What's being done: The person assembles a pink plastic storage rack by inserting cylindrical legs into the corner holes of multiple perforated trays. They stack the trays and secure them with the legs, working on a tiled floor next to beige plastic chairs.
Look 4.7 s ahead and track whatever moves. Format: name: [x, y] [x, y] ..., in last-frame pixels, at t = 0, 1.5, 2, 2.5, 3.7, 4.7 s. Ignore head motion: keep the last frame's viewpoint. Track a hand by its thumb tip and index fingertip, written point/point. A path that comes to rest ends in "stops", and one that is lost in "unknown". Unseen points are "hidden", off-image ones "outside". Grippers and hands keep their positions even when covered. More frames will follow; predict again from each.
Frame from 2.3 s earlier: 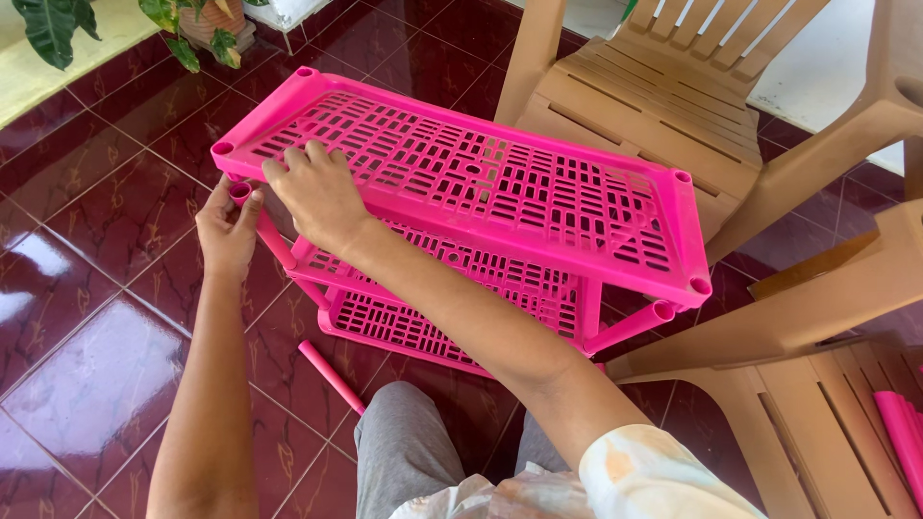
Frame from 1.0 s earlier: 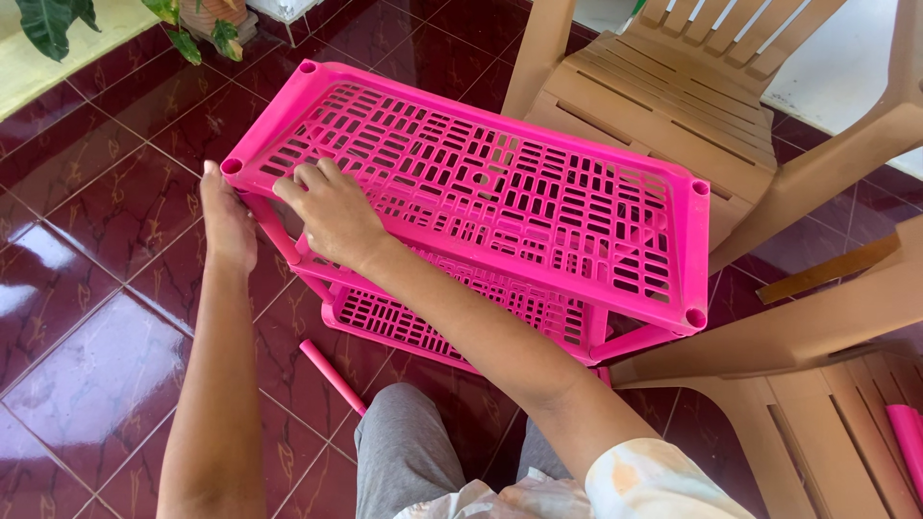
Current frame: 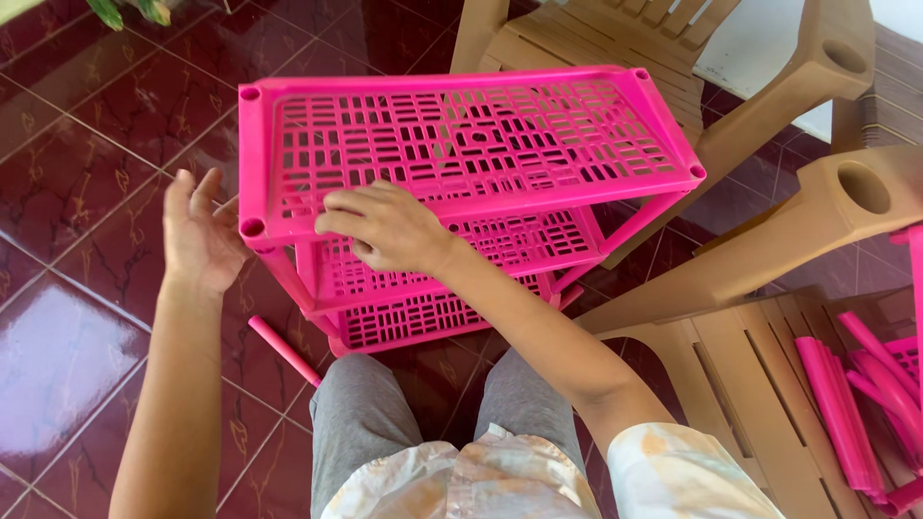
pink perforated tray: [469, 141] [480, 173] [477, 169] [477, 171] [465, 149] [465, 149]
pink plastic storage rack: [454, 267] [442, 284] [442, 281] [443, 282] [460, 265] [445, 252]
left hand: [206, 183]/[213, 176] [270, 168]/[270, 171] [263, 162]/[263, 160] [240, 160]/[243, 140] [237, 191]/[208, 170] [265, 194]/[229, 170]
right hand: [353, 239]/[326, 226] [234, 179]/[235, 134] [232, 180]/[240, 141] [223, 149]/[237, 128] [675, 193]/[686, 164] [611, 245]/[637, 236]

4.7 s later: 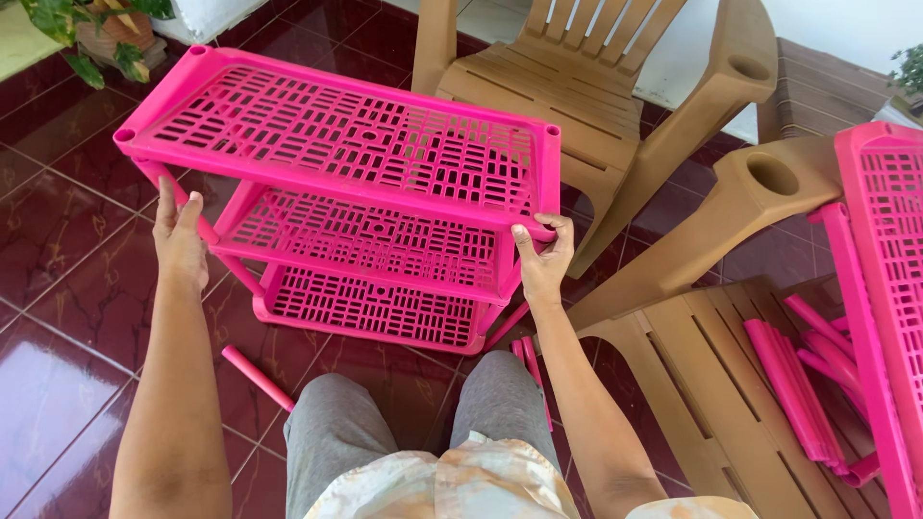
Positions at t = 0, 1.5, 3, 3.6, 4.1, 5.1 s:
pink perforated tray: [361, 141] [304, 136] [304, 136] [304, 136] [384, 101] [382, 94]
pink plastic storage rack: [372, 248] [361, 223] stops
pink cylindrical leg: [258, 378] [231, 391] [423, 263] [688, 163] [660, 166] [603, 121]
left hand: [197, 198]/[164, 178] [264, 375]/[259, 370] [358, 281]/[372, 276] [574, 221]/[559, 182] [574, 215]/[560, 187] [563, 212]/[554, 193]
right hand: [513, 228]/[536, 220] [335, 327]/[332, 324] [364, 291]/[367, 277] [632, 161]/[636, 145] [582, 191]/[621, 154] [559, 198]/[583, 157]

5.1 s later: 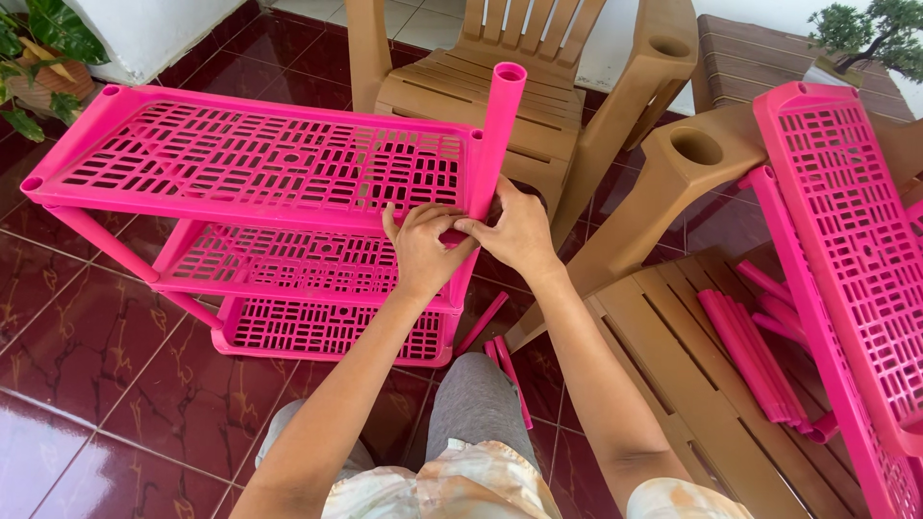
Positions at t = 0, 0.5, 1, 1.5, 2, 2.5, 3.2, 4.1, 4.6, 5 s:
pink perforated tray: [274, 159] [277, 155] [290, 180] [290, 180] [290, 180] [290, 180] [290, 180] [290, 180] [268, 181] [229, 206]
pink plastic storage rack: [306, 267] [306, 267] [306, 267] [306, 267] [306, 267] [306, 267] [306, 267] [306, 267] [297, 295] [311, 311]
pink cylindrical leg: [493, 147] [492, 146] outside stops
pink cylindrical leg: [508, 368] [508, 368] [508, 368] [508, 368] [508, 368] [508, 368] [526, 388] [537, 296] [511, 231] [457, 245]
pink cylindrical leg: [493, 358] [493, 358] [493, 358] [493, 358] [493, 358] [493, 358] [520, 385] [403, 336] [349, 269] [192, 282]
left hand: [475, 240]/[463, 222] [483, 240]/[463, 222] [468, 314]/[464, 277] [469, 405]/[471, 402] [521, 426]/[523, 425] [517, 411]/[520, 409] [519, 411]/[519, 405] [448, 324]/[433, 321] [396, 246]/[388, 254] [273, 300]/[266, 301]
right hand: [461, 228]/[480, 185] [470, 208]/[474, 182] [521, 304]/[540, 283] [512, 426]/[543, 390] [604, 464]/[648, 468] [544, 398]/[575, 379] [532, 420]/[542, 410] [522, 315]/[520, 310] [493, 243]/[484, 263] [443, 258]/[418, 265]

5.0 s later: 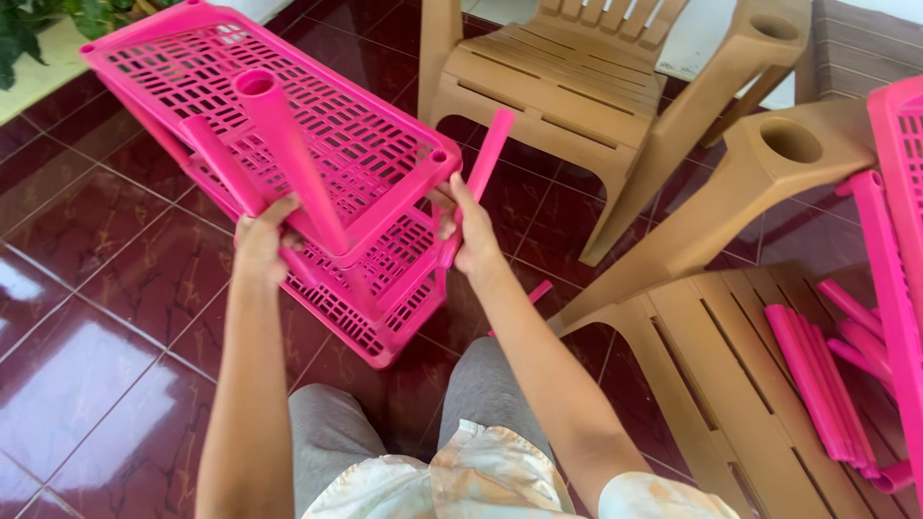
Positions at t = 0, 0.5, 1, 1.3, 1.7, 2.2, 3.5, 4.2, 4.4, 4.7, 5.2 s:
pink perforated tray: [274, 123] [273, 120] [287, 110] [258, 114] [255, 126] [251, 142] [236, 156] [223, 143] [244, 135] stops
pink plastic storage rack: [339, 238] [363, 255] [327, 248] [311, 246] [301, 257] [305, 263] [287, 267] [301, 258] [301, 253] [304, 241] [303, 238]
pink cylindrical leg: [479, 180] [439, 200] [405, 233] [435, 224] [359, 193] [347, 197] [258, 150] [166, 153] [134, 159] [135, 175] [125, 173]
pink cylindrical leg: [231, 176] [255, 253] [178, 247] [98, 234] [121, 260] [195, 305] [207, 295] [212, 292] [212, 291] [217, 288] [222, 287]
left hand: [297, 197]/[292, 199] [332, 245]/[273, 247] [237, 236]/[222, 237] [156, 221]/[146, 226] [161, 231]/[137, 236] [207, 259]/[215, 270] [199, 265]/[228, 275] [202, 262]/[229, 274] [206, 262]/[232, 272] [209, 261]/[234, 264] [216, 264]/[236, 274]
right hand: [459, 180]/[436, 187] [408, 182]/[406, 197] [364, 228]/[370, 232] [390, 230]/[396, 226] [322, 204]/[327, 222] [322, 213]/[318, 217] [234, 174]/[243, 180] [177, 221]/[192, 199] [171, 234]/[171, 192] [178, 235]/[196, 200] [172, 249]/[189, 237]

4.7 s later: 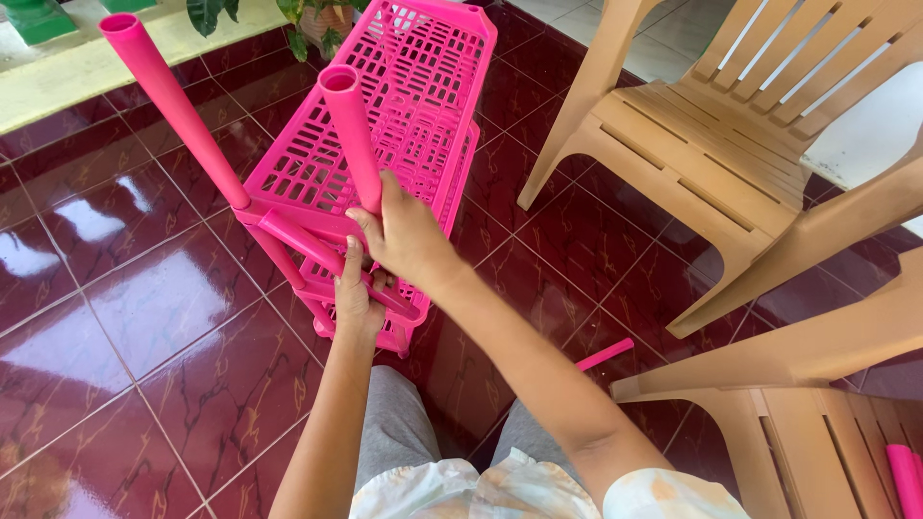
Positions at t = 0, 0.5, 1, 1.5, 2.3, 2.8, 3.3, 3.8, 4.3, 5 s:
pink perforated tray: [389, 118] [388, 118] [392, 116] [393, 116] [354, 123] [352, 142] [397, 151] [401, 159] [382, 162] [379, 161]
pink plastic storage rack: [389, 231] [390, 226] [397, 219] [395, 221] [378, 218] [375, 229] [406, 254] [405, 262] [397, 263] [391, 262]
pink cylindrical leg: [356, 151] [367, 152] [364, 150] [367, 147] [110, 104] [110, 104] [110, 104] [110, 104] [110, 104] hidden
pink cylindrical leg: [332, 259] [337, 259] [339, 261] [342, 258] [280, 247] [302, 274] [174, 283] [264, 274] [233, 238] [397, 265]
left hand: [349, 237]/[365, 246] [355, 242]/[364, 256] [358, 245]/[370, 255] [359, 245]/[370, 253] [304, 234]/[313, 248] [352, 259]/[308, 253] [189, 238]/[203, 238] [286, 243]/[293, 252] [241, 205]/[261, 218] [428, 241]/[423, 256]
right hand: [349, 210]/[372, 182] [347, 224]/[362, 216] [339, 186]/[340, 200] [347, 225]/[383, 225] [418, 174]/[467, 158] [405, 176]/[399, 172] [377, 216]/[372, 220] [536, 181]/[533, 177] [498, 234]/[489, 232] [539, 272]/[551, 235]

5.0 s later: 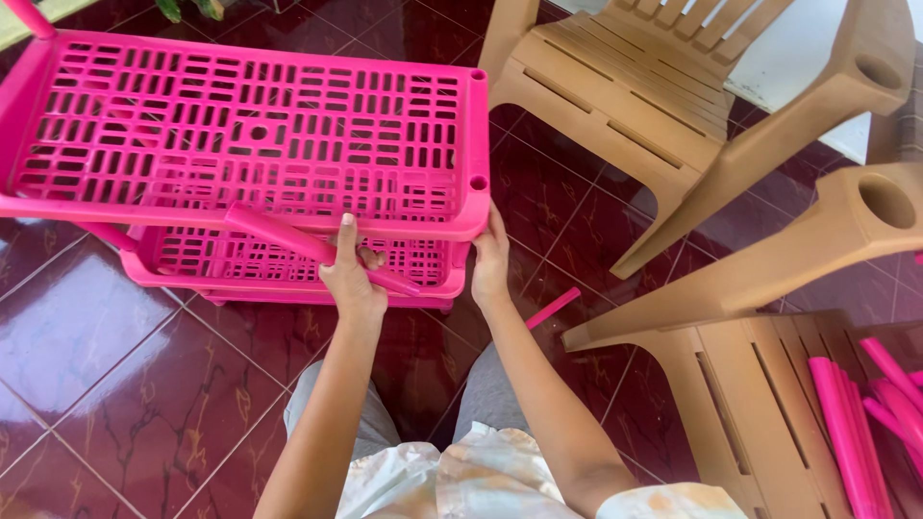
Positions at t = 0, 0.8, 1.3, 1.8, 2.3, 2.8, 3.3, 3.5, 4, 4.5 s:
pink perforated tray: [257, 137] [253, 138] [267, 134] [263, 135] [259, 133] [256, 134] [260, 135] [260, 133] [255, 125] [262, 95]
pink plastic storage rack: [296, 252] [297, 250] [301, 253] [301, 253] [301, 253] [301, 253] [301, 253] [301, 253] [299, 249] [301, 215]
pink cylindrical leg: [317, 249] [297, 286] [462, 227] [514, 167] [563, 131] [463, 92] [468, 108] [460, 106] [216, 123] [216, 123]
left hand: [347, 218]/[346, 235] [355, 258]/[343, 280] [460, 270]/[447, 248] [459, 231]/[451, 199] [469, 248]/[442, 219] [466, 236]/[441, 214] [458, 223]/[439, 211] [451, 219]/[437, 213] [461, 220]/[432, 190] [421, 228]/[400, 198]
right hand: [477, 233]/[486, 190] [471, 235]/[460, 201] [464, 229]/[495, 187] [481, 197]/[482, 176] [494, 174]/[505, 152] [452, 190]/[460, 145] [454, 202]/[464, 159] [447, 198]/[461, 168] [479, 147]/[454, 150] [428, 153]/[420, 149]

